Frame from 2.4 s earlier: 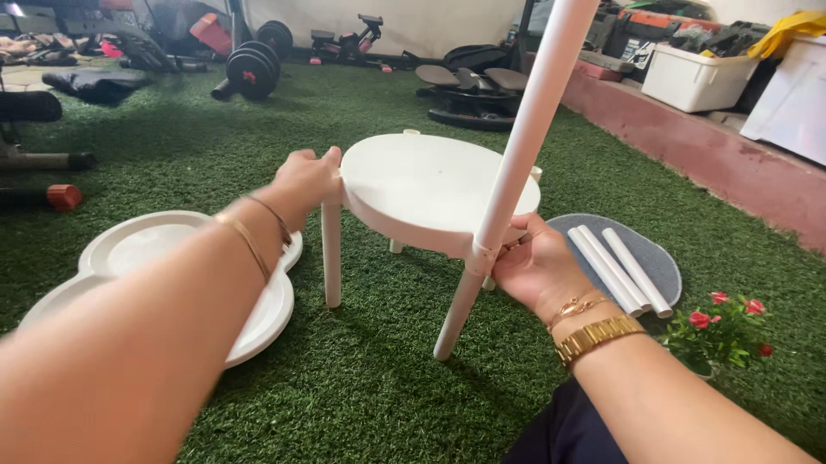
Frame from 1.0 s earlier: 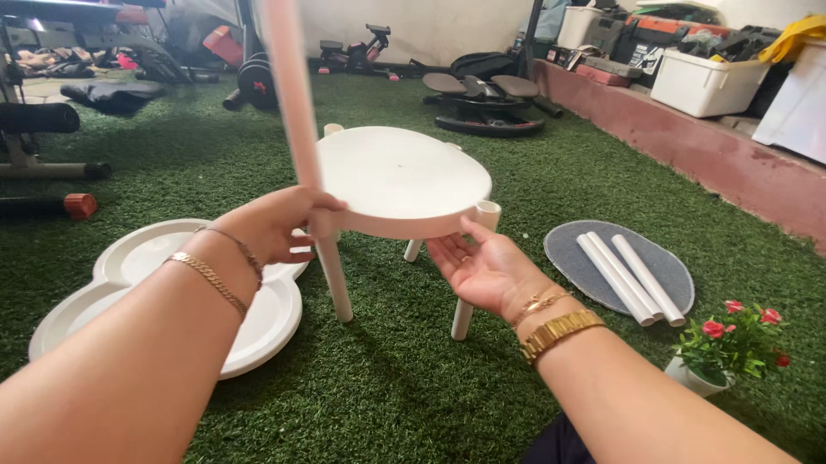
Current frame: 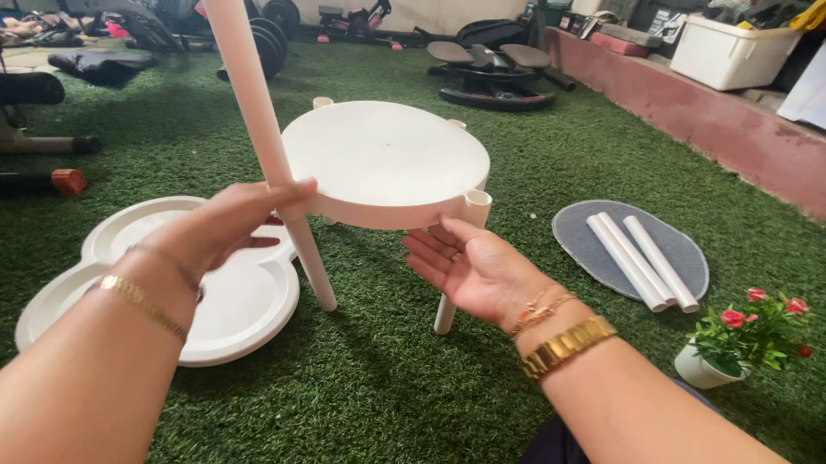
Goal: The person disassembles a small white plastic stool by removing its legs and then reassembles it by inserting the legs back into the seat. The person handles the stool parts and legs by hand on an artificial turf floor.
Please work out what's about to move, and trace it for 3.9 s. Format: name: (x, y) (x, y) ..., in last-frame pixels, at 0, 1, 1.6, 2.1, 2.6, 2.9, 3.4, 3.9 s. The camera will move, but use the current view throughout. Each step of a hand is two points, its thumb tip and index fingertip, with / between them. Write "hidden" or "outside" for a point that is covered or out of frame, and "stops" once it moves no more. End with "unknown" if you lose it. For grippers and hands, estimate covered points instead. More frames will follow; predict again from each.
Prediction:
white plastic tube leg: (625, 263) (625, 263) (609, 244) (592, 174) (537, 95) (511, 79) (523, 59) (499, 65)
left hand: (309, 189)/(308, 206) (316, 243)/(262, 210) (430, 179)/(426, 189) (429, 186)/(428, 196) (432, 191)/(430, 198) (432, 193)/(434, 203) (427, 195)/(431, 203) (411, 190)/(417, 203)
right hand: (444, 219)/(430, 225) (456, 233)/(466, 222) (619, 283)/(640, 274) (583, 229)/(585, 220) (485, 170)/(488, 153) (474, 182)/(476, 155) (471, 196)/(461, 171) (460, 188)/(468, 154)

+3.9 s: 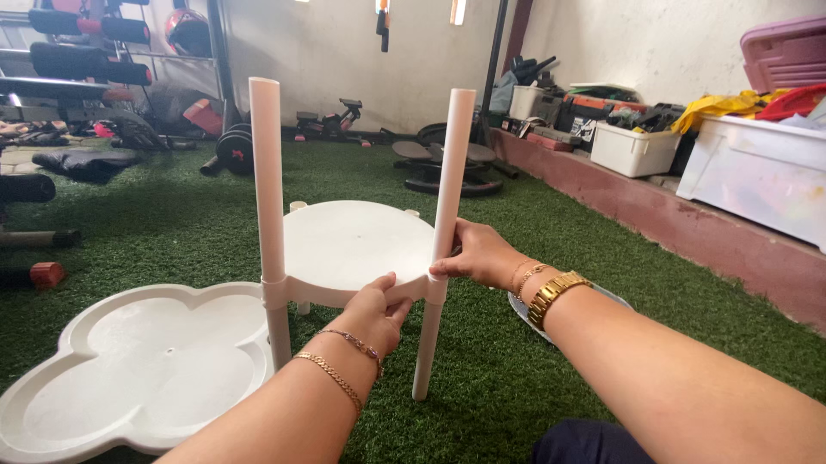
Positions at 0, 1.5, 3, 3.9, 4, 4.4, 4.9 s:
round white plastic stool: (356, 247) (357, 247) (356, 248) (357, 251) (353, 252) (393, 231) (411, 249)
white plastic tube leg: (452, 183) (454, 182) (455, 181) (455, 188) (453, 189) (401, 160) (340, 180)
left hand: (390, 274)/(396, 284) (392, 275)/(394, 285) (391, 277)/(392, 290) (391, 280)/(394, 289) (389, 280)/(396, 288) (357, 253)/(357, 257) (327, 244)/(347, 252)
right hand: (431, 270)/(437, 242) (435, 245)/(437, 235) (432, 266)/(436, 256) (430, 278)/(441, 255) (427, 282)/(434, 256) (509, 234)/(507, 246) (485, 252)/(473, 266)

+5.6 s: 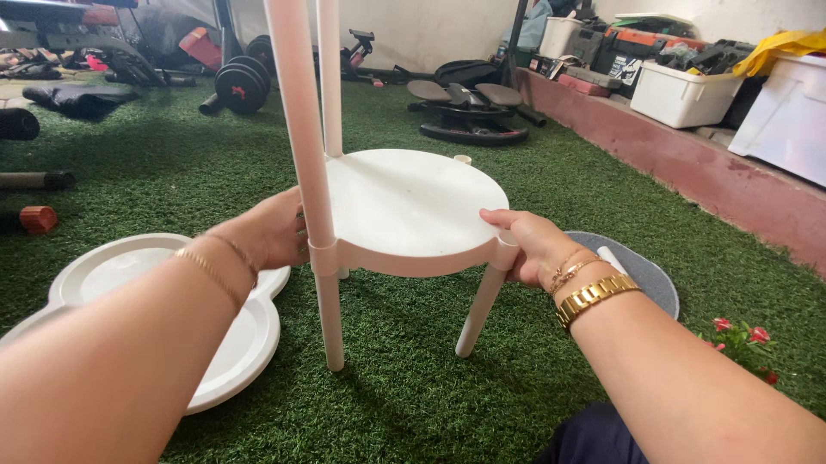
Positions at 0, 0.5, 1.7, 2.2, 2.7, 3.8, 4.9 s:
round white plastic stool: (410, 206) (396, 205) (384, 191) (384, 187) (384, 195) (375, 196) (370, 190)
white plastic tube leg: (302, 121) (271, 121) (258, 133) (252, 126) (253, 115) (242, 99) (243, 88)
white plastic tube leg: (612, 262) (612, 262) (611, 276) (605, 203) (508, 161) (496, 143) (459, 127)
left hand: (312, 188)/(324, 210) (415, 251)/(404, 269) (348, 214)/(344, 215) (353, 215)/(351, 224) (405, 237)/(408, 240) (398, 239)/(408, 247) (400, 232)/(406, 239)
right hand: (484, 211)/(479, 222) (470, 208)/(465, 225) (619, 318)/(638, 315) (603, 233)/(588, 232) (518, 201)/(504, 188) (506, 80)/(500, 71) (435, 123)/(458, 112)

